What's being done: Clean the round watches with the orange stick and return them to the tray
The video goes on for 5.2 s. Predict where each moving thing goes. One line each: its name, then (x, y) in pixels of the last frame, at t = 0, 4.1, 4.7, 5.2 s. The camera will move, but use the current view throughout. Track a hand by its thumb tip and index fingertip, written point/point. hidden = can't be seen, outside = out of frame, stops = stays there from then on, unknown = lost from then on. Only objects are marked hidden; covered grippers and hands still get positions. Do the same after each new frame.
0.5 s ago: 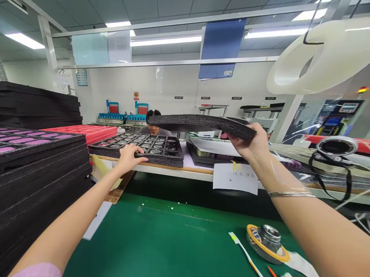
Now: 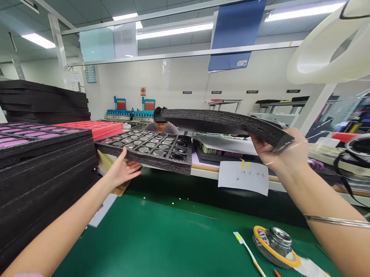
black foam tray: (223, 125) (141, 143) stops
foam tray of round watches: (146, 148) (167, 246) (170, 247) (169, 239)
left hand: (129, 144)/(134, 157) outside unknown
right hand: (276, 130)/(278, 127) (203, 190)/(203, 188) unknown

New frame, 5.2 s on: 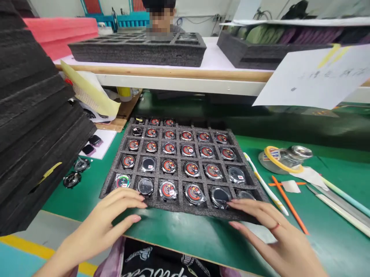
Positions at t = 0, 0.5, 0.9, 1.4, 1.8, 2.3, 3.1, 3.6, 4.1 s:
foam tray of round watches: (178, 163) (171, 150) (165, 140) (165, 144) (173, 148) stops
round black watch: (246, 197) (236, 184) (229, 175) (222, 164) (223, 165) (206, 180) (194, 187) (195, 189) (199, 193)
long orange stick: (290, 205) (290, 205) (290, 205) (292, 201) (294, 198) (280, 179) (225, 202) (235, 206) (272, 197)
left hand: (137, 213)/(147, 206) (138, 184)/(145, 182) (159, 168)/(163, 165) (230, 170)/(221, 156) (228, 171)/(228, 161) (234, 190)/(218, 184) (194, 173)/(209, 185) (196, 171)/(204, 190) (199, 175)/(215, 191)
right hand: (234, 220)/(229, 206) (212, 189)/(218, 189) (209, 164)/(209, 169) (268, 172)/(268, 172) (278, 185)/(284, 179) (278, 178)/(265, 157) (196, 199)/(200, 173) (201, 197)/(199, 190) (245, 173)/(242, 178)

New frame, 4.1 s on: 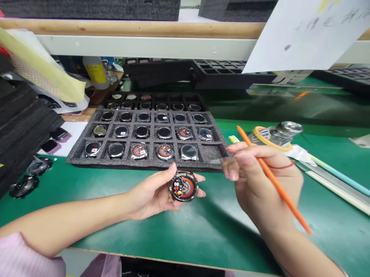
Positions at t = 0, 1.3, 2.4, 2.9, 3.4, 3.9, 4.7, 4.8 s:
round black watch: (184, 186) (182, 187) (188, 192) (186, 195) (185, 192) (183, 203) stops
long orange stick: (273, 180) (222, 213) (222, 212) (229, 192) (253, 158) outside (364, 123) (349, 135)
left hand: (181, 162)/(201, 181) (182, 164)/(193, 189) (188, 166)/(190, 181) (203, 204)/(172, 179) (201, 206)/(171, 181) (191, 208)/(188, 200) (192, 210)/(189, 203) (192, 211)/(191, 203)
right hand: (237, 152)/(234, 161) (188, 189)/(182, 193) (175, 219)/(184, 172) (188, 221)/(205, 145) (239, 142)/(245, 112) outside/(339, 120) (345, 112)/(309, 127) unknown

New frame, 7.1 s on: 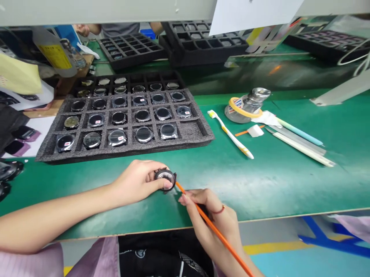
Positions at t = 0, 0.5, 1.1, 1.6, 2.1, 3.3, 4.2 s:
long orange stick: (214, 229) (209, 218) (210, 235) (211, 228) (315, 92) (224, 216) (218, 182)
right hand: (184, 190)/(186, 198) (184, 188)/(185, 198) (183, 191)/(183, 201) (181, 192)/(180, 203) (283, 82)/(272, 86) (185, 184)/(188, 192) (177, 174)/(181, 183)

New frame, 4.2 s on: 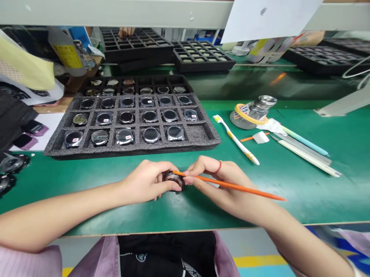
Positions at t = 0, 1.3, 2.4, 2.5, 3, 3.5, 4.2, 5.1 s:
long orange stick: (230, 185) (218, 234) (220, 231) (229, 225) (325, 107) (318, 121) (232, 225) (217, 233)
left hand: (182, 186)/(179, 181) (181, 182)/(175, 178) (179, 179)/(173, 176) (179, 179)/(173, 176) (179, 183)/(176, 179) (180, 191)/(176, 180) (179, 188)/(178, 181) (181, 185)/(177, 181)
right hand: (187, 175)/(190, 184) (191, 191)/(194, 201) (189, 191)/(190, 204) (192, 191)/(194, 203) (286, 94)/(282, 100) (262, 108)/(258, 116) (193, 190)/(195, 198) (190, 195)/(191, 203)

